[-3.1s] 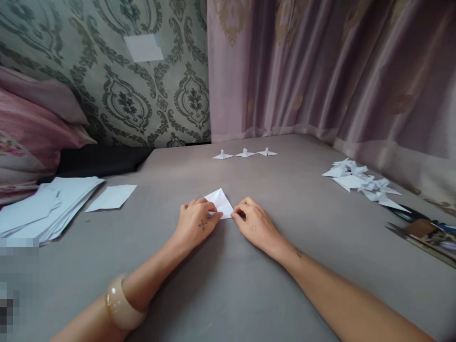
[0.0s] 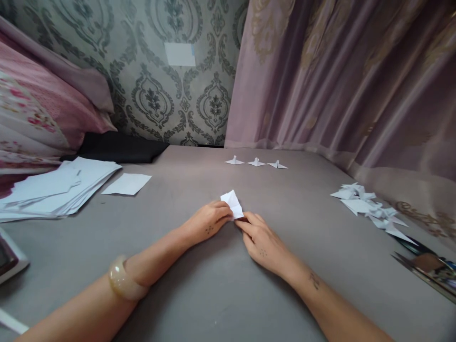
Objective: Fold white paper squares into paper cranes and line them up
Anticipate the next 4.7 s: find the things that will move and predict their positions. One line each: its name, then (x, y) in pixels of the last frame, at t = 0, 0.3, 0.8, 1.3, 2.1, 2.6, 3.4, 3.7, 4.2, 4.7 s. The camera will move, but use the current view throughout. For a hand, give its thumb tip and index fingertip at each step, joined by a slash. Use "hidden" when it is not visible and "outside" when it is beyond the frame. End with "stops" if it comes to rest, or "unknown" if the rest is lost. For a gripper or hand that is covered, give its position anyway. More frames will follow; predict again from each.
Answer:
left hand: (231, 217)/(233, 220) (231, 217)/(236, 223) (227, 220)/(241, 225) (221, 220)/(230, 228) (217, 220)/(224, 227) (218, 220)/(224, 226) (224, 218)/(225, 224) (232, 223)/(226, 227) (232, 217)/(228, 223) (220, 215)/(224, 218)
right hand: (248, 231)/(232, 227) (255, 228)/(240, 228) (256, 227)/(238, 219) (255, 230)/(238, 224) (239, 217)/(240, 214) (239, 217)/(241, 216) (248, 221)/(240, 221) (245, 223)/(243, 224) (246, 220)/(240, 221) (252, 228)/(234, 222)

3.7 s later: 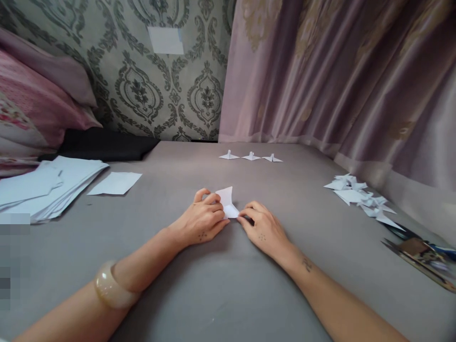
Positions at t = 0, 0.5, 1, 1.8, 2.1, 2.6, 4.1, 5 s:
left hand: (228, 219)/(222, 223) (228, 213)/(224, 219) (215, 212)/(220, 214) (225, 208)/(222, 195) (227, 215)/(231, 219) (225, 218)/(236, 221) (222, 211)/(229, 210) (232, 221)/(228, 221)
right hand: (241, 218)/(239, 219) (242, 215)/(235, 217) (248, 223)/(230, 218) (247, 224)/(228, 220) (251, 224)/(233, 226) (262, 222)/(247, 228) (237, 213)/(237, 208) (244, 216)/(240, 218)

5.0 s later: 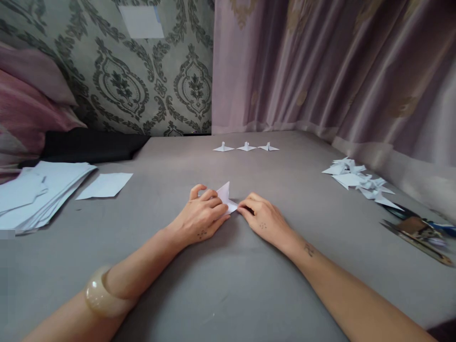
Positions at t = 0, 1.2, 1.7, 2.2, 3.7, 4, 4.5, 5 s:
left hand: (228, 215)/(225, 215) (222, 207)/(219, 212) (224, 207)/(221, 207) (223, 207)/(218, 213) (223, 216)/(233, 215) (223, 216)/(238, 212) (228, 214)/(225, 217) (218, 202)/(223, 195)
right hand: (241, 208)/(238, 211) (242, 206)/(241, 210) (248, 212)/(236, 214) (250, 220)/(236, 217) (257, 210)/(246, 214) (255, 210)/(245, 213) (249, 206)/(242, 205) (245, 202)/(238, 202)

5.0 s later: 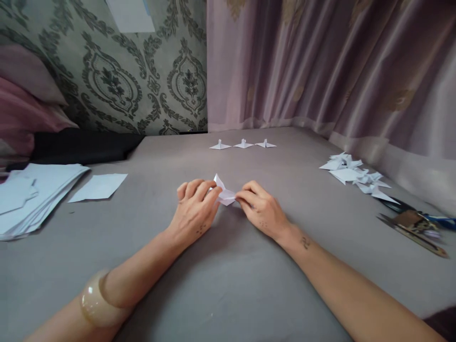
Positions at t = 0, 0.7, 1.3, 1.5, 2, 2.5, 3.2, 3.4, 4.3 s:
partly folded white origami paper: (224, 193) (223, 201) (222, 200) (222, 200) (225, 198) (226, 198) (226, 197) (226, 198) (224, 203)
left hand: (215, 200)/(220, 193) (225, 215)/(217, 224) (214, 211)/(217, 199) (210, 204)/(217, 201) (222, 209)/(224, 211) (222, 220)/(230, 219) (221, 217)/(239, 212) (221, 218)/(242, 212) (204, 206)/(217, 192)
right hand: (242, 200)/(235, 200) (241, 211)/(238, 214) (241, 213)/(229, 214) (241, 216)/(227, 215) (243, 219)/(227, 220) (256, 212)/(240, 216) (258, 208)/(245, 211) (258, 208)/(245, 211) (239, 203)/(236, 194)

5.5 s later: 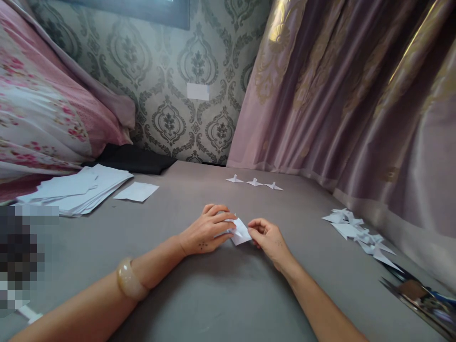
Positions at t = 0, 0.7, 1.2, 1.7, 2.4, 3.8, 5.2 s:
partly folded white origami paper: (239, 232) (243, 228) (236, 215) (234, 221) (240, 221) stops
left hand: (231, 234)/(237, 230) (232, 235)/(240, 231) (226, 205)/(234, 211) (234, 213)/(234, 223) (235, 214)/(239, 220) (231, 219)/(234, 217) (235, 226)/(239, 227)
right hand: (248, 230)/(248, 227) (249, 225)/(251, 225) (255, 215)/(248, 218) (244, 223)/(236, 226) (250, 221)/(247, 222) (249, 223)/(250, 219) (250, 227)/(243, 227)

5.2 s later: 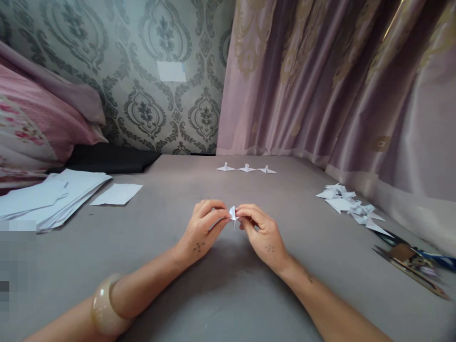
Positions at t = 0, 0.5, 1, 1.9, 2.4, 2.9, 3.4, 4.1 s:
partly folded white origami paper: (233, 215) (232, 226) (232, 230) (230, 227) (235, 221) (232, 219) (231, 220) (235, 215)
left hand: (226, 218)/(231, 219) (235, 221)/(230, 214) (234, 219)/(232, 223) (235, 223)/(233, 222) (233, 221)/(228, 208) (232, 217)/(229, 219) (228, 215)/(224, 219) (231, 218)/(226, 219)
right hand: (242, 217)/(234, 219) (234, 219)/(232, 221) (234, 220)/(233, 223) (234, 222)/(234, 223) (238, 215)/(242, 216) (234, 218)/(242, 219) stops

